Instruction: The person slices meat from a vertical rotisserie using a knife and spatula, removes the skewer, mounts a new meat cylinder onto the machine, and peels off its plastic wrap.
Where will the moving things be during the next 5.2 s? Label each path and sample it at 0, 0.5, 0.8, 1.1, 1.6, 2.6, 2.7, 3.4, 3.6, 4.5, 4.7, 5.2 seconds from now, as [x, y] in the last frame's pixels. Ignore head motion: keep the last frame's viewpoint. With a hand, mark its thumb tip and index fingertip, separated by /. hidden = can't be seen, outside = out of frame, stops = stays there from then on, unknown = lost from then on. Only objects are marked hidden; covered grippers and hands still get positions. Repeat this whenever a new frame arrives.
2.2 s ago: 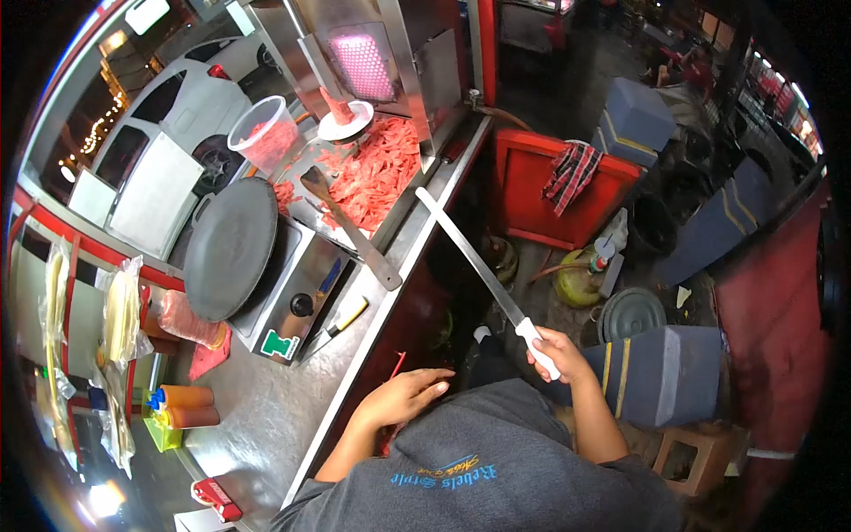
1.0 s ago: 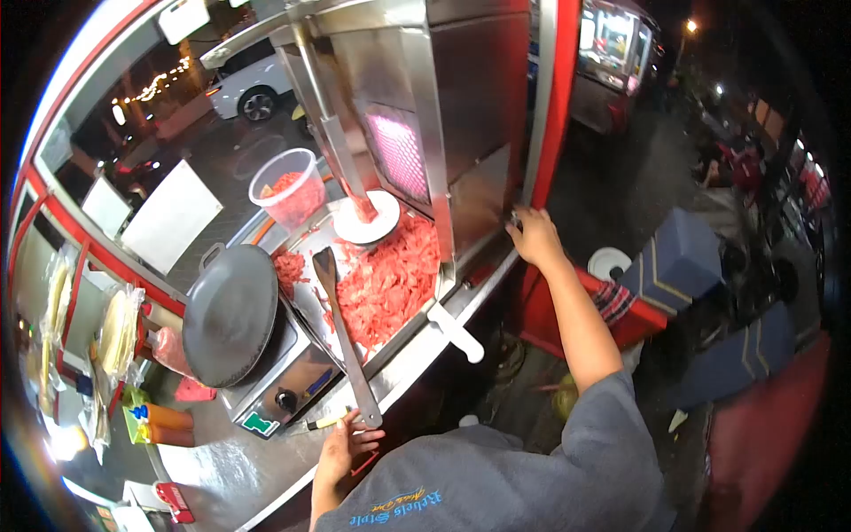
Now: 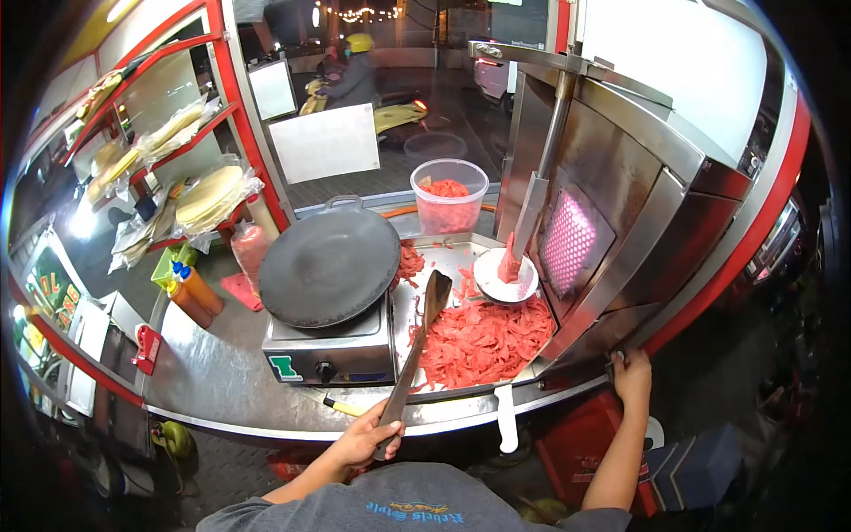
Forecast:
long wooden spatula: [414, 362] [411, 351] [410, 352] [394, 364] [391, 384] [516, 361] [520, 362] [497, 399] [477, 415] [525, 376] [521, 365] [454, 355]
pile of red meat slices: [481, 343] [481, 343] [481, 343] [481, 343] [481, 343] [473, 340] [474, 342] [465, 348] [462, 348] [476, 341] [478, 342] [473, 336]
left hand: [400, 425]/[405, 399] [404, 424]/[403, 393] [401, 427]/[402, 398] [382, 434]/[389, 413] [347, 462]/[360, 462] [305, 420]/[306, 427] stops
right hand: [617, 354]/[624, 358] [614, 360]/[624, 361] [615, 359]/[625, 360] [608, 367]/[612, 362] [361, 432]/[357, 413] [499, 390]/[510, 381] [509, 373]/[519, 367] [484, 442]/[494, 421] [459, 455]/[472, 434] [509, 405]/[520, 393] [511, 378]/[519, 366] [434, 384]/[446, 368]

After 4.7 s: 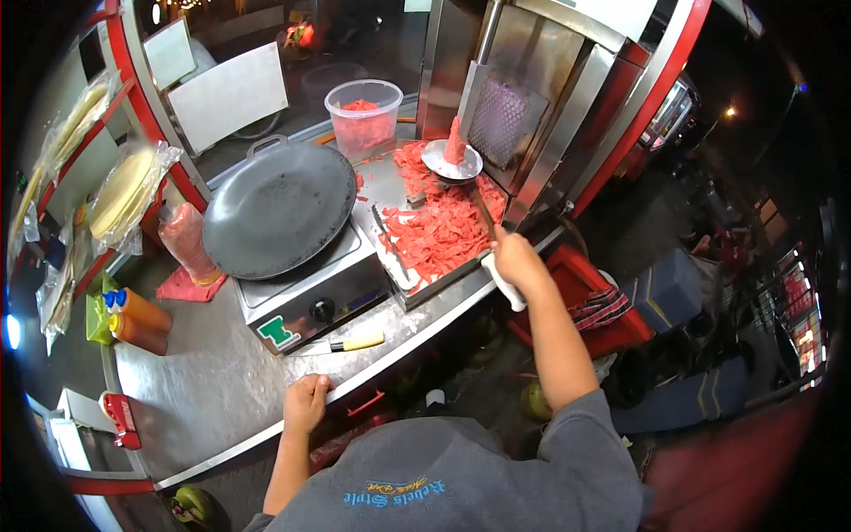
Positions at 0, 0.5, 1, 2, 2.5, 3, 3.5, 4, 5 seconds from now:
long wooden spatula: [492, 235] [436, 241] [495, 257] [515, 283] [484, 273] [484, 272] [489, 246] [501, 294] [480, 291]
left hand: [325, 377]/[328, 389] [324, 379]/[327, 390] [324, 377]/[326, 389] [320, 374]/[327, 387] [321, 373]/[326, 387] [320, 372]/[326, 386] [324, 375]/[329, 386] [321, 375]/[328, 386] [349, 391]/[368, 405]
right hand: [496, 243]/[496, 232] [444, 264]/[444, 248] [513, 287]/[511, 263] [527, 308]/[524, 287] [511, 316]/[503, 286] [504, 307]/[497, 281] [496, 274]/[495, 249] [516, 339]/[514, 302] [490, 326]/[491, 302]

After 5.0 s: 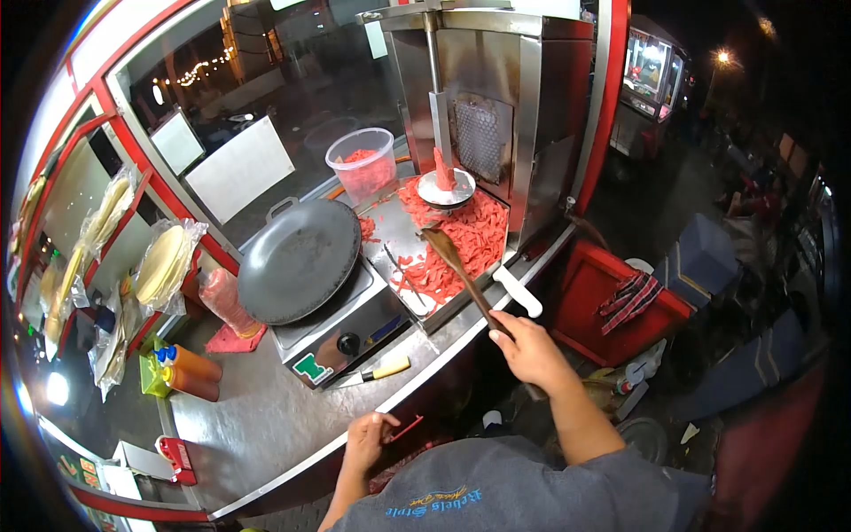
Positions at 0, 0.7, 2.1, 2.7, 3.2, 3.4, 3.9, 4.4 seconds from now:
long knife with white handle: [512, 286] [512, 284] [473, 353] [486, 332] [469, 290] [462, 234] [478, 222] [476, 222]
long wooden spatula: [481, 303] [419, 366] [359, 353] [361, 348] [394, 312] [409, 270] [461, 239] [473, 241]
left hand: [375, 412]/[397, 425] [419, 420]/[416, 394] [355, 433]/[355, 399] [352, 436]/[357, 403] [382, 364]/[389, 344] [408, 328]/[406, 308] [481, 297]/[467, 281] [499, 294]/[483, 278]
right hand: [496, 335]/[495, 311] [530, 278]/[536, 275] [505, 423]/[496, 422] [509, 404]/[501, 404] [511, 379]/[510, 365] [502, 322]/[503, 292] [516, 284]/[513, 252] [515, 281]/[513, 252]

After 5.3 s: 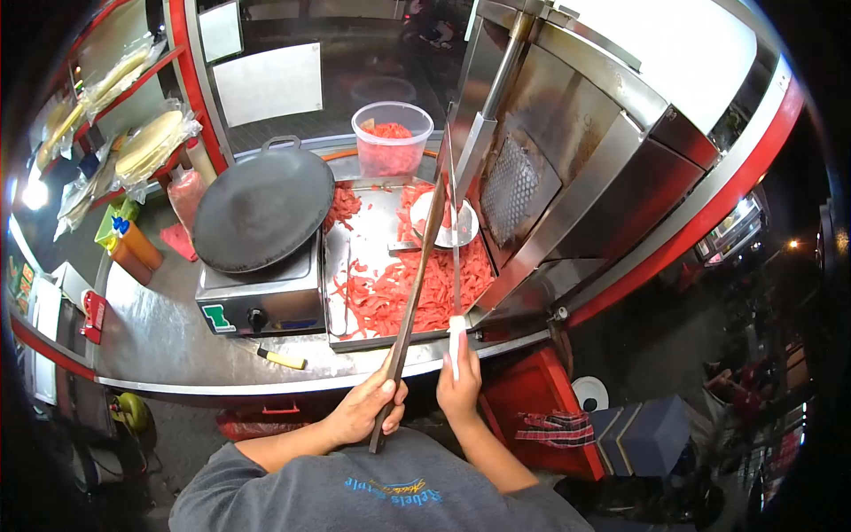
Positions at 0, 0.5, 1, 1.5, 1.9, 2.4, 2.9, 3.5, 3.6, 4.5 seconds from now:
long knife with white handle: [456, 259] [450, 253] [457, 271] [458, 286] [465, 255] [456, 268] [454, 265] [446, 309] [458, 282] [461, 290]
long wooden spatula: [411, 309] [414, 313] [377, 308] [380, 313] [369, 330] [411, 311] [400, 312] [369, 314] [375, 314] [364, 312]
left hand: [392, 383]/[400, 348] [397, 383]/[413, 354] [360, 375]/[360, 340] [372, 381]/[370, 343] [346, 400]/[350, 364] [397, 379]/[401, 341] [381, 375]/[386, 339] [352, 376]/[362, 344] [355, 375]/[364, 344] [349, 375]/[354, 342]
right hand: [448, 358]/[463, 333] [443, 347]/[460, 319] [457, 374]/[470, 347] [462, 389]/[475, 359] [467, 370]/[482, 342] [448, 374]/[463, 348] [445, 371]/[461, 344] [452, 411]/[463, 385] [450, 384]/[465, 358] [457, 397]/[471, 370]

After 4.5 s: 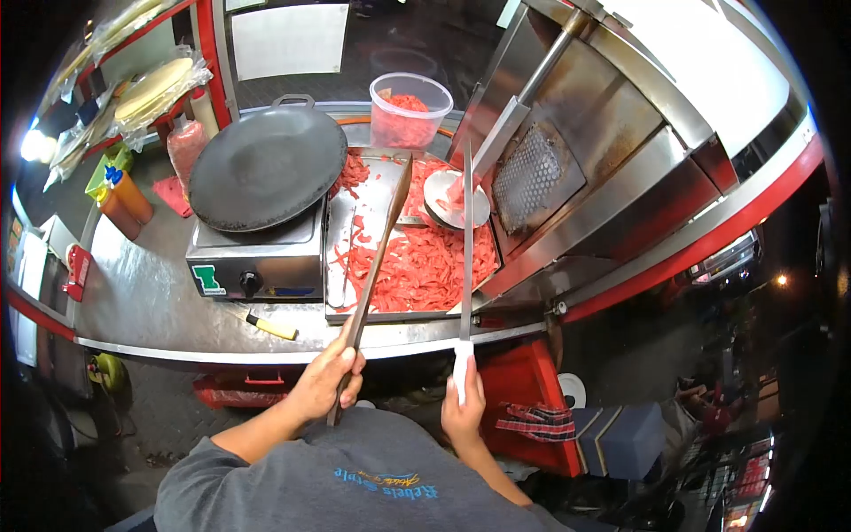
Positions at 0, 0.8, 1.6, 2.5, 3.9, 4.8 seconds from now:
long knife with white handle: [468, 273] [467, 300] [469, 268] [483, 294] [473, 262] [471, 257]
long wooden spatula: [371, 286] [389, 303] [382, 302] [370, 273] [376, 310] [394, 298]
left hand: [351, 352]/[356, 316] [379, 368]/[377, 325] [369, 368]/[367, 326] [353, 332]/[355, 297] [362, 374]/[360, 334] [384, 363]/[380, 320]
right hand: [453, 381]/[470, 356] [459, 411]/[478, 380] [462, 370]/[480, 339] [507, 401]/[516, 362] [462, 363]/[482, 337] [469, 356]/[486, 327]

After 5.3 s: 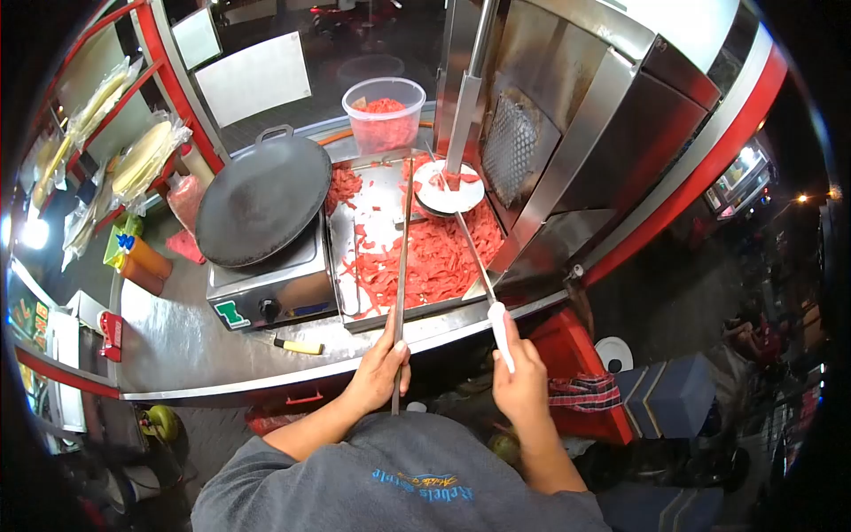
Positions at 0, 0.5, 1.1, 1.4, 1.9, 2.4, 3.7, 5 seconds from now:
long knife with white handle: [476, 255] [472, 242] [497, 284] [478, 246] [485, 263] [500, 290] [471, 250] [471, 272]
long wooden spatula: [400, 286] [396, 295] [396, 292] [395, 298] [397, 295] [368, 281] [405, 293] [412, 295]
left hand: [403, 346]/[391, 308] [396, 365]/[385, 324] [401, 354]/[390, 313] [398, 362]/[386, 320] [403, 362]/[390, 319] [357, 338]/[360, 304] [390, 360]/[395, 324] [403, 360]/[400, 321]
right hand: [499, 354]/[509, 314] [492, 351]/[502, 320] [532, 400]/[538, 361] [506, 348]/[513, 317] [516, 354]/[521, 314] [548, 387]/[548, 349] [476, 355]/[492, 326] [479, 383]/[494, 345]

